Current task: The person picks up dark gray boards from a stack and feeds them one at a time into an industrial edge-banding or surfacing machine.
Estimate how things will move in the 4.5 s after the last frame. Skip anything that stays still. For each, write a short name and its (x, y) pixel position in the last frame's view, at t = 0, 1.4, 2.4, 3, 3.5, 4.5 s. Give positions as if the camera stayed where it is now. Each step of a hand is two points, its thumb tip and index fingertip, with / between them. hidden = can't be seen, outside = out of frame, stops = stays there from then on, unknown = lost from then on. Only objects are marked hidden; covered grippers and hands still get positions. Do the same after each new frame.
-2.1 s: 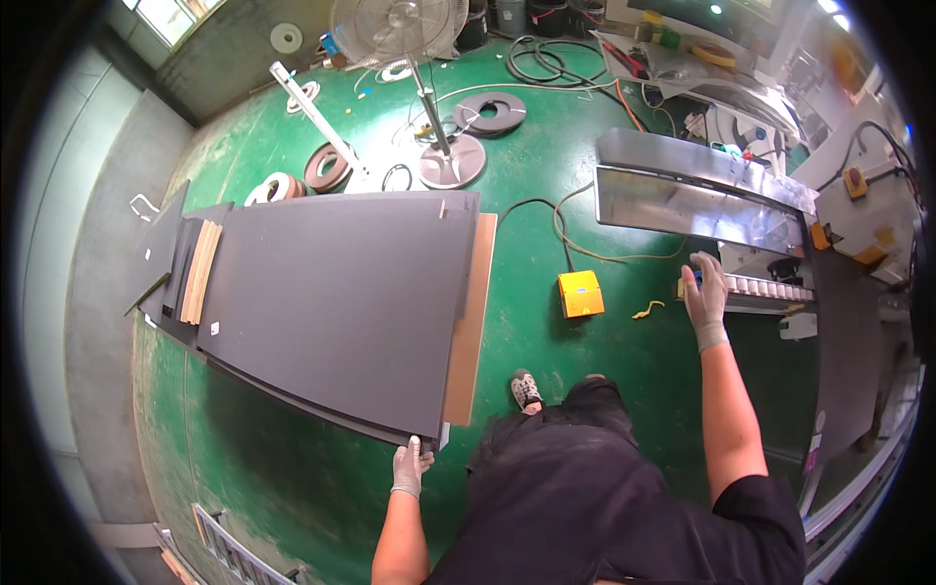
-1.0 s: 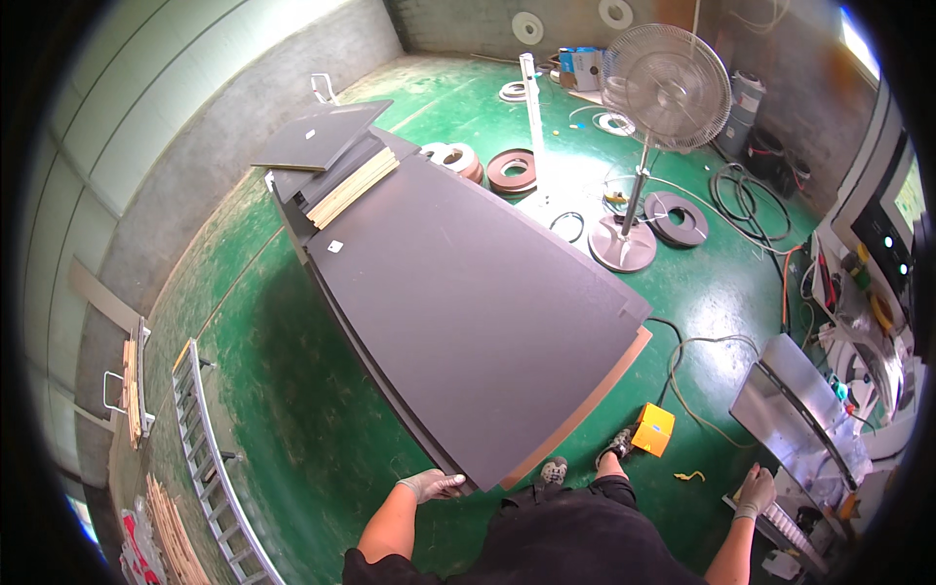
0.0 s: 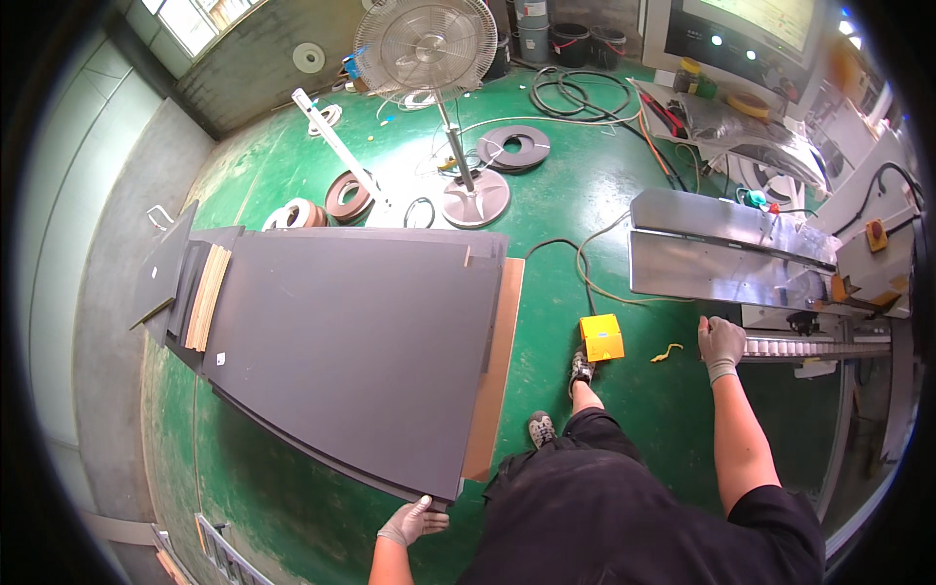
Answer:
large dark gray board: (358, 344) (411, 423) (601, 398) (675, 389) (724, 364) (781, 378)
left hand: (427, 495)/(442, 508) (487, 517)/(505, 506) (485, 491)/(500, 468) (432, 485)/(465, 467) (493, 452)/(520, 438) (664, 488)/(657, 501)
right hand: (703, 318)/(711, 334) (676, 331)/(683, 335) (679, 432)/(662, 433) (773, 444)/(772, 447) (742, 458)/(723, 441) (822, 436)/(811, 422)

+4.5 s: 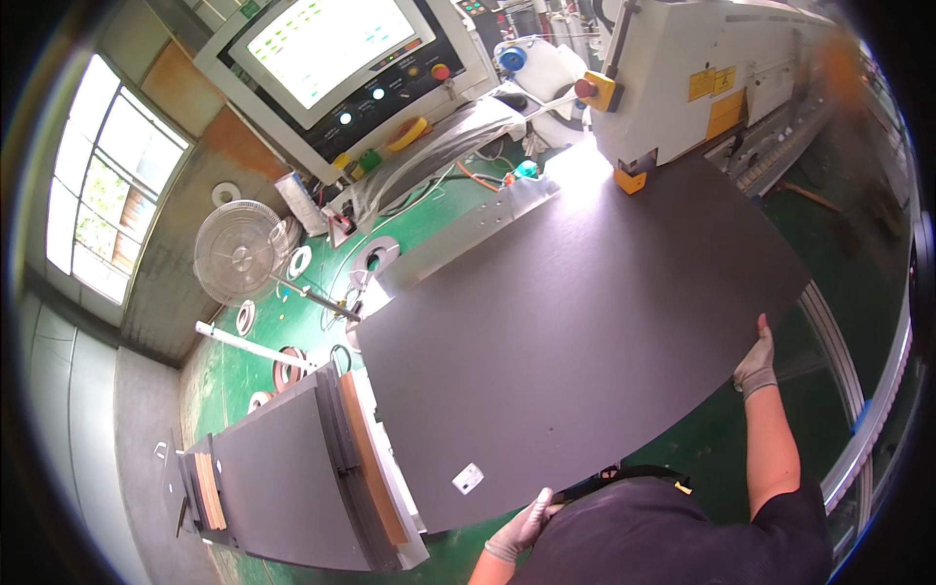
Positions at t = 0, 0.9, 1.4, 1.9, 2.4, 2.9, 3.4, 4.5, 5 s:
large dark gray board: (578, 336) (654, 286) (715, 237) (744, 215) (757, 197) hidden hidden hidden hidden
large dark gray notched board: (278, 483) (278, 483) (278, 483) (278, 483) (278, 483) (276, 506) (268, 525) (325, 490) (433, 427)
left hand: (547, 494)/(571, 502) (516, 329)/(493, 310) (552, 335)/(529, 308) (548, 341)/(521, 333) (491, 464)/(482, 457) (385, 558)/(402, 557) (405, 554)/(424, 550) (419, 547)/(431, 533) (381, 526)/(391, 508)
right hand: (762, 310)/(738, 307) (723, 356)/(693, 352) (702, 371)/(676, 363) (764, 317)/(748, 307) (649, 405)/(653, 418) (548, 402)/(552, 402) (458, 475)/(466, 473) (483, 415)/(486, 427) (624, 317)/(625, 310)

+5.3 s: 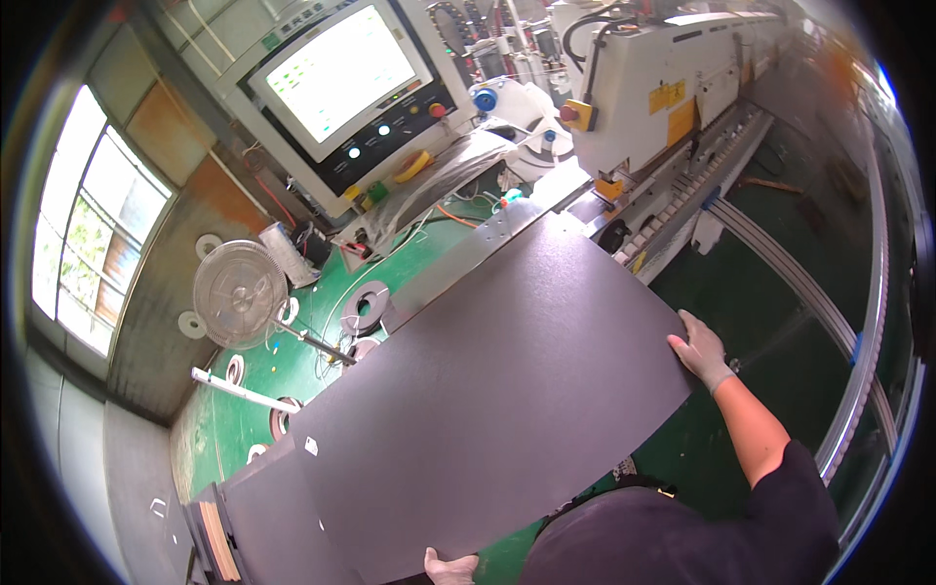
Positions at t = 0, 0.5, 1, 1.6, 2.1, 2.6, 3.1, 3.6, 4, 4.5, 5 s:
large dark gray notched board: (497, 395) (533, 364) (598, 315) (620, 310) (660, 263) (691, 243) (708, 217) (696, 194) hidden hidden hidden
medium dark gray board: (271, 526) (271, 526) (271, 526) (271, 526) (271, 526) (271, 526) (271, 526) (271, 526) (305, 536) (296, 543) (297, 550)
left hand: (428, 546)/(442, 529) (445, 540)/(458, 524) (552, 503)/(573, 488) (600, 450)/(575, 426) (600, 464)/(581, 417) (640, 402)/(631, 358) (542, 558)/(533, 567) (406, 578)/(396, 581) (409, 576)/outside (394, 581)/outside outside
right hand: (672, 340)/(685, 309) (671, 378)/(648, 384) (727, 302)/(707, 309) (728, 310)/(704, 313) (711, 324)/(686, 329) (721, 317)/(694, 316) (741, 287)/(724, 291) (629, 368)/(610, 385) (563, 420)/(557, 437) (546, 436)/(543, 454) (520, 465)/(526, 474)

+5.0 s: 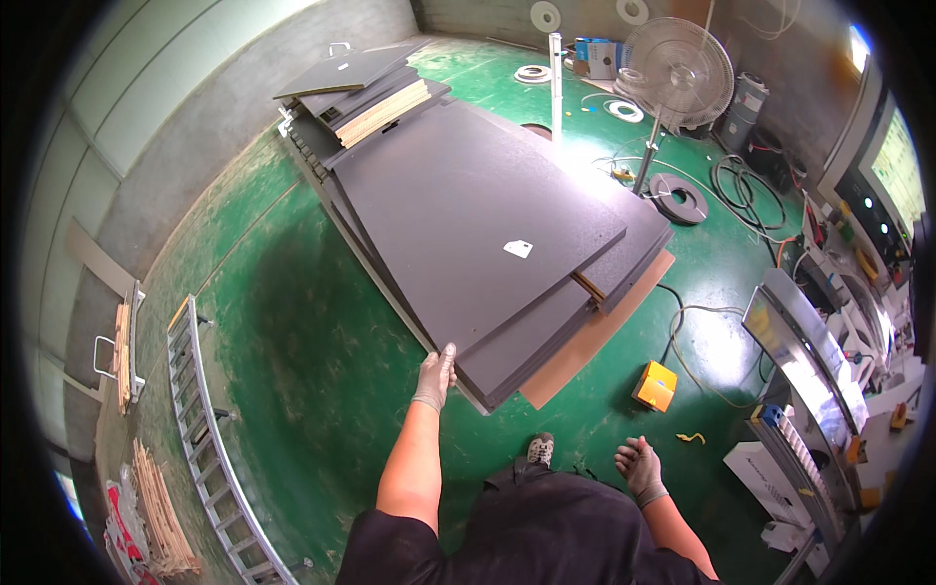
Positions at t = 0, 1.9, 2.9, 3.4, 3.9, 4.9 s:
medium dark gray board: (471, 219) (681, 382) (775, 447) (798, 476) (803, 503) (820, 538)
left hand: (452, 343)/(447, 362) (501, 368)/(519, 369) (593, 405)/(609, 407) (640, 490)/(633, 505) (640, 511)/(634, 504) (548, 390)/(539, 377)
right hand: (643, 437)/(628, 441) (725, 520)/(716, 526) (742, 557)/(739, 530) (765, 578)/(766, 560) (735, 539)/(726, 523) (767, 570)/(765, 556)

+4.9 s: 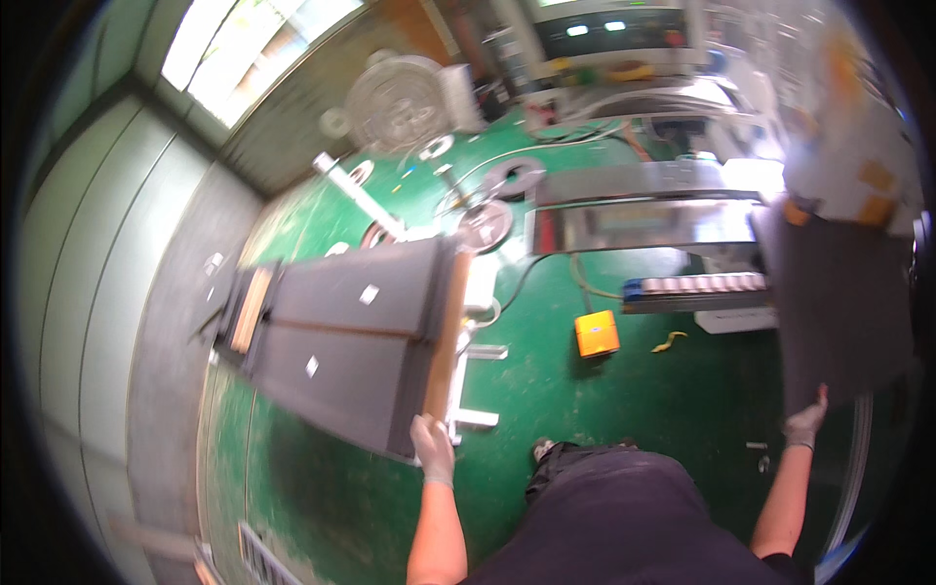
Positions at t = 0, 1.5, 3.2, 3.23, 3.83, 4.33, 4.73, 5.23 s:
narrow dark gray board: (354, 290) (354, 290) (370, 272) (371, 272) (433, 275) (464, 281) (473, 279) (506, 269)
left hand: (436, 428)/(430, 424) (392, 378)/(372, 374) (378, 377)/(369, 378) (374, 375)/(367, 376) (376, 341)/(400, 340) (430, 349)/(459, 356) (429, 344)/(450, 344) (443, 337)/(460, 337)
right hand: (823, 379)/(810, 370) (481, 344)/(486, 353) (538, 263)/(537, 271) (541, 264)/(539, 273) (600, 282)/(598, 284) (689, 303)/(696, 303) (684, 322)/(702, 306) (681, 323)/(703, 308)

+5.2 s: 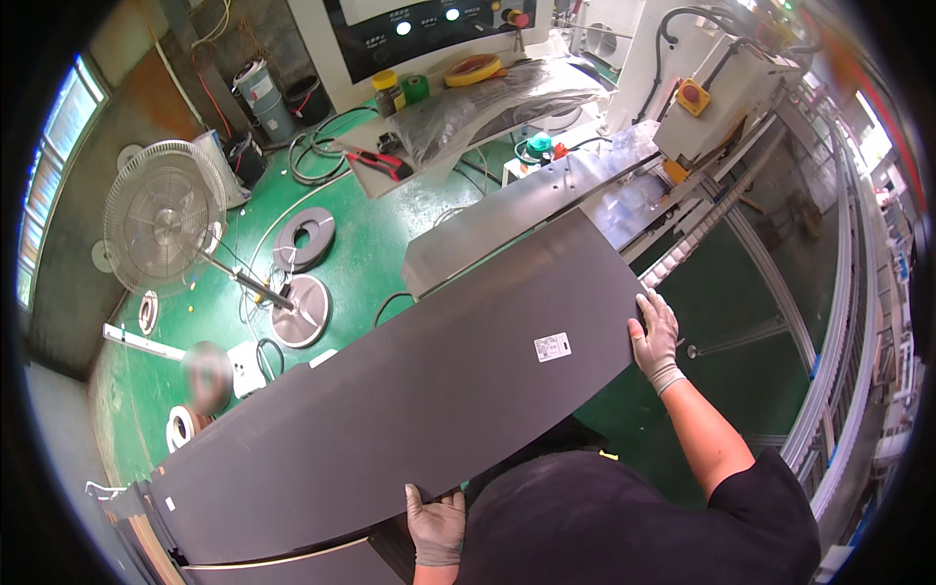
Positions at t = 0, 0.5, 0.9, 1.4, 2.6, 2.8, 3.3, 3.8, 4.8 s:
narrow dark gray board: (446, 383) (477, 344) (523, 313) (583, 286) (620, 264) (636, 251) (661, 220) (685, 194) hidden
left hand: (405, 485)/(420, 472) (449, 469)/(467, 455) (499, 455)/(522, 437) (586, 393)/(599, 397) (484, 364)/(443, 341) (515, 334)/(482, 304) (521, 265)/(491, 239) (516, 264)/(487, 237) (526, 380)/(502, 369)
right hand: (631, 323)/(642, 298) (650, 297)/(656, 274) (677, 270)/(679, 253) (708, 230)/(709, 219) (705, 225)/(703, 224) (709, 222)/(708, 216) (678, 272)/(678, 264) (685, 258)/(687, 245) (610, 274)/(613, 278)

